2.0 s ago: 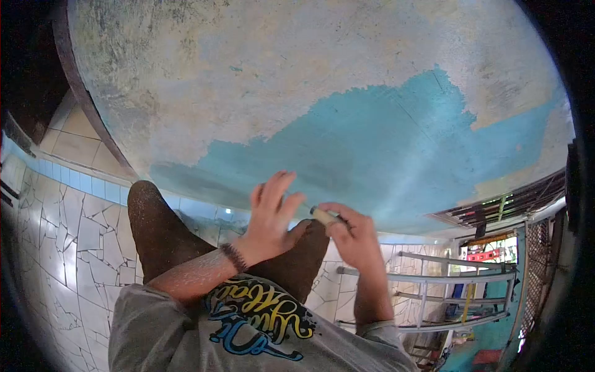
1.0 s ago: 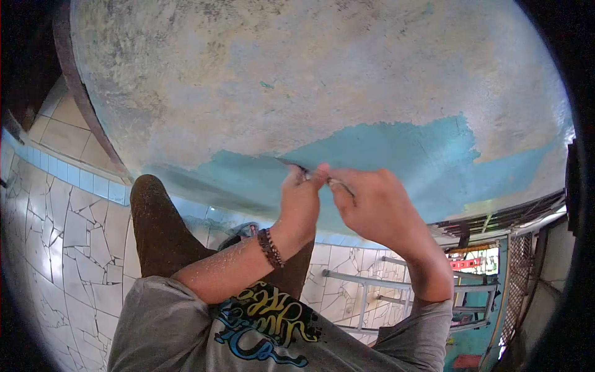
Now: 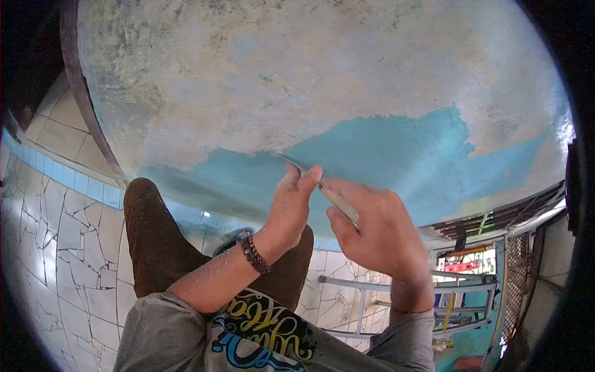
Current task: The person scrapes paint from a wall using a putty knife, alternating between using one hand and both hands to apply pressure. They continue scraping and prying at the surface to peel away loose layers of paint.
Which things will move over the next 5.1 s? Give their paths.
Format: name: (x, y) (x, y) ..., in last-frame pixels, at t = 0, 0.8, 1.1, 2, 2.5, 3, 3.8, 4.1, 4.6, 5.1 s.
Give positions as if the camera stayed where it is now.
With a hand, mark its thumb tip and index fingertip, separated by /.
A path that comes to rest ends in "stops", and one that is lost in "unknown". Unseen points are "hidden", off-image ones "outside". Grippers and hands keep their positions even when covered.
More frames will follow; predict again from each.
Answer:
putty knife with pale handle: (320, 184) (321, 187) (321, 185) (291, 181) (294, 183) (295, 186) (304, 188) (314, 186) (311, 184) (319, 184)
left hand: (313, 167)/(314, 163) (317, 166)/(316, 158) (312, 164)/(311, 162) (296, 173)/(298, 174) (296, 170)/(298, 169) (294, 172)/(297, 171) (303, 177)/(304, 167) (316, 172)/(315, 172) (312, 175)/(312, 168) (323, 174)/(321, 173)
right hand: (332, 205)/(327, 183) (324, 203)/(327, 187) (326, 205)/(327, 190) (306, 204)/(304, 186) (302, 206)/(302, 190) (301, 202)/(299, 189) (307, 205)/(308, 191) (324, 207)/(323, 193) (323, 204)/(321, 191) (333, 203)/(332, 190)

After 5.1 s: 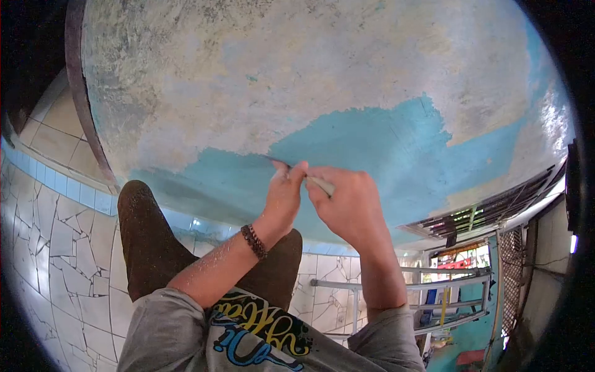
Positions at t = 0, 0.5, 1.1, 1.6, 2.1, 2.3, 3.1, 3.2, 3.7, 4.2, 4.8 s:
putty knife with pale handle: (301, 174) (290, 179) (307, 186) (305, 194) (296, 200) (298, 201) (291, 204) (287, 203) stops
left hand: (305, 166)/(304, 166) (293, 167)/(291, 166) (307, 175)/(300, 165) (309, 186)/(279, 167) (298, 189)/(264, 165) (298, 193)/(266, 166) (292, 196)/(266, 165) (289, 195)/(261, 164) stops
right hand: (314, 189)/(313, 178) (303, 190)/(302, 177) (321, 200)/(320, 187) (318, 209)/(321, 195) (307, 216)/(308, 202) (305, 215)/(305, 203) (298, 219)/(299, 207) stops

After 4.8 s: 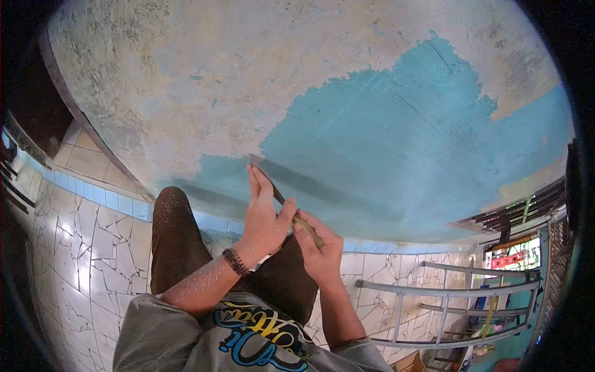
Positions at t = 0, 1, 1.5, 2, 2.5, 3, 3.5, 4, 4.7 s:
putty knife with pale handle: (288, 207) (289, 207) (289, 204) (273, 188) (253, 182) (257, 181) (253, 185) (246, 192) (264, 193)
left hand: (293, 200)/(256, 167) (292, 201)/(256, 170) (292, 195)/(265, 171) (277, 182)/(281, 167) (262, 179)/(271, 177) (263, 173)/(277, 170) (265, 183)/(275, 174) (254, 181)/(268, 173) (267, 182)/(283, 171)
right hand: (299, 228)/(300, 215) (299, 225)/(300, 211) (299, 223)/(301, 206) (277, 205)/(278, 187) (255, 204)/(255, 187) (251, 204)/(252, 183) (247, 206)/(249, 188) (240, 210)/(242, 190) (261, 217)/(262, 198)

